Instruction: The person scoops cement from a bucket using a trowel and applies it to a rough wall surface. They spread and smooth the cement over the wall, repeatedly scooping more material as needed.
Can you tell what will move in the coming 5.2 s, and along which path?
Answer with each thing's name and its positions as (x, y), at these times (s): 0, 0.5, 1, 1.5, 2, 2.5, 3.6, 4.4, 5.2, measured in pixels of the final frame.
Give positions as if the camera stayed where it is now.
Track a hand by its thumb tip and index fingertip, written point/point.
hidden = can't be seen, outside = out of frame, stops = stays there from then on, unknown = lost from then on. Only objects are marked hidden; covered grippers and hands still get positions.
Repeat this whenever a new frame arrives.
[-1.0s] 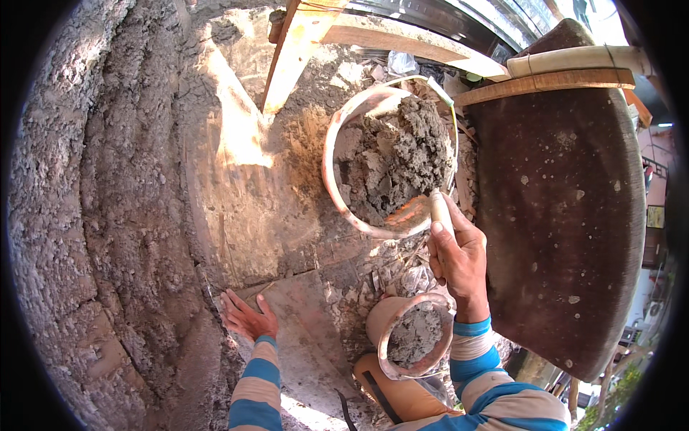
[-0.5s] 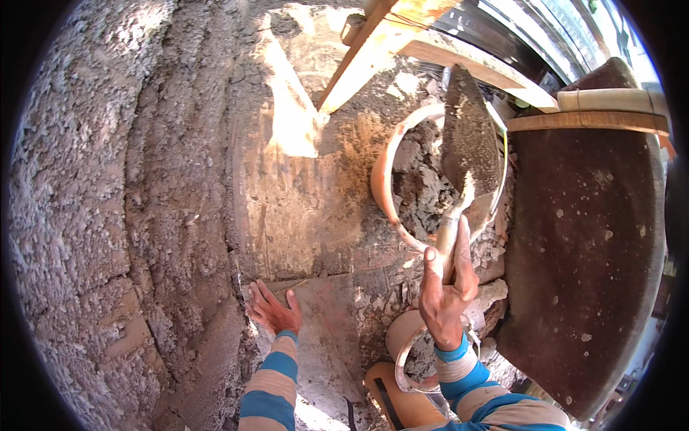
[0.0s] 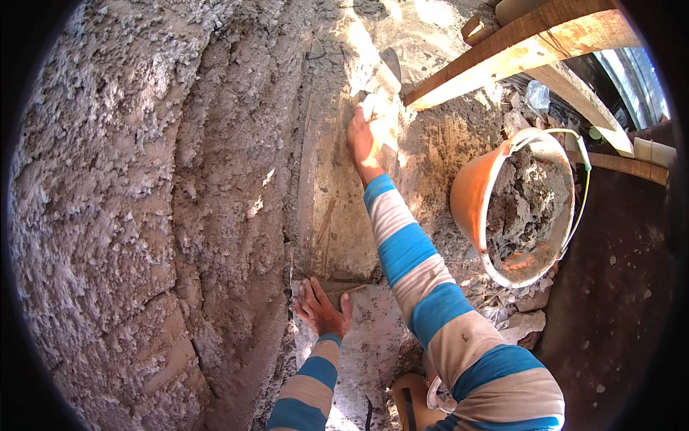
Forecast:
metal trowel with wooden handle: (381, 82) (306, 75) (311, 72) (324, 78) (492, 223) (563, 236) (376, 9) (376, 24) (328, 27)
right hand: (348, 113)/(363, 112) (296, 87)/(306, 84) (299, 78)/(304, 75) (318, 88)/(321, 78) (509, 311)/(499, 264) (535, 289)/(559, 261) (368, 26)/(373, 32) (360, 45)/(367, 48) (319, 31)/(322, 36)

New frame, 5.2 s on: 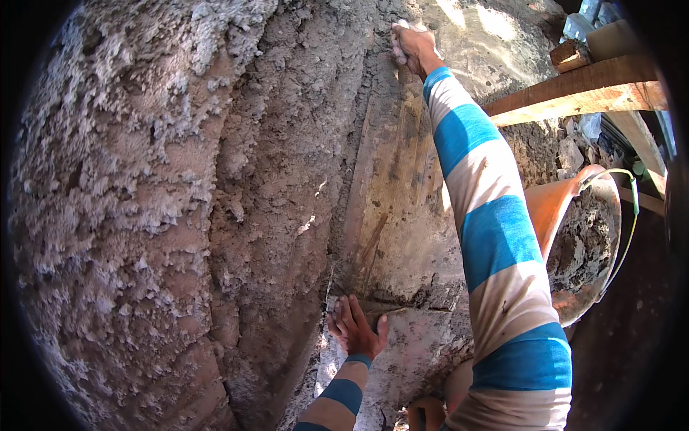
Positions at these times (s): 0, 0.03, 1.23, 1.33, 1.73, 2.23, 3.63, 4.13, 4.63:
metal trowel with wooden handle: (402, 24) (404, 25) (577, 309) (611, 308) (600, 282) (434, 127) (394, 74) (550, 275) (627, 279)
left hand: (383, 316)/(350, 299) (383, 317)/(350, 299) (373, 307)/(344, 289) (374, 307)/(345, 289) (374, 307)/(346, 289) (375, 312)/(343, 294) (378, 313)/(346, 295) (373, 308)/(343, 290) (373, 306)/(345, 287)
right hand: (392, 27)/(394, 33) (392, 28)/(395, 33) (542, 380)/(556, 338) (567, 368)/(586, 334) (565, 344)/(590, 322) (419, 164)/(432, 148) (403, 85)/(397, 79) (549, 357)/(537, 322) (611, 346)/(629, 321)

